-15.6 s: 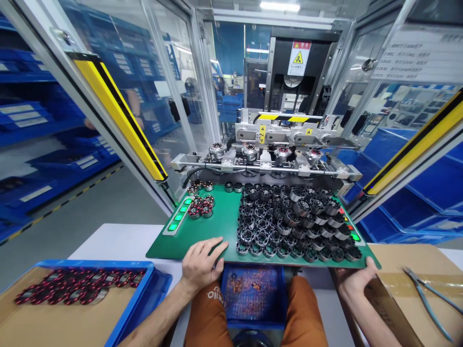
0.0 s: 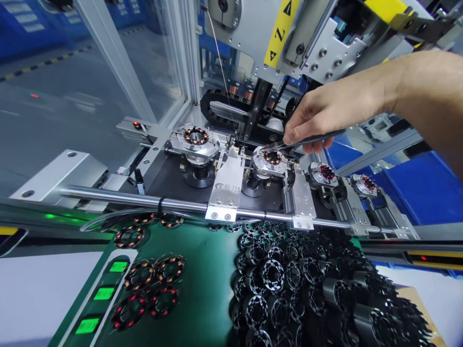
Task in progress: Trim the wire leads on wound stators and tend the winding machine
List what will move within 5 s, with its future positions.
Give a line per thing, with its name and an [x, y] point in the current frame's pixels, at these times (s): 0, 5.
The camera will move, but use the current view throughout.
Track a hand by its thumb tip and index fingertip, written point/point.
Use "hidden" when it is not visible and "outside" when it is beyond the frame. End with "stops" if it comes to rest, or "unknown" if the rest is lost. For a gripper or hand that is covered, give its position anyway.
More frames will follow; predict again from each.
metal tweezers: [310, 141] [217, 109]
right hand: [282, 142]/[292, 144] [200, 100]/[238, 100]

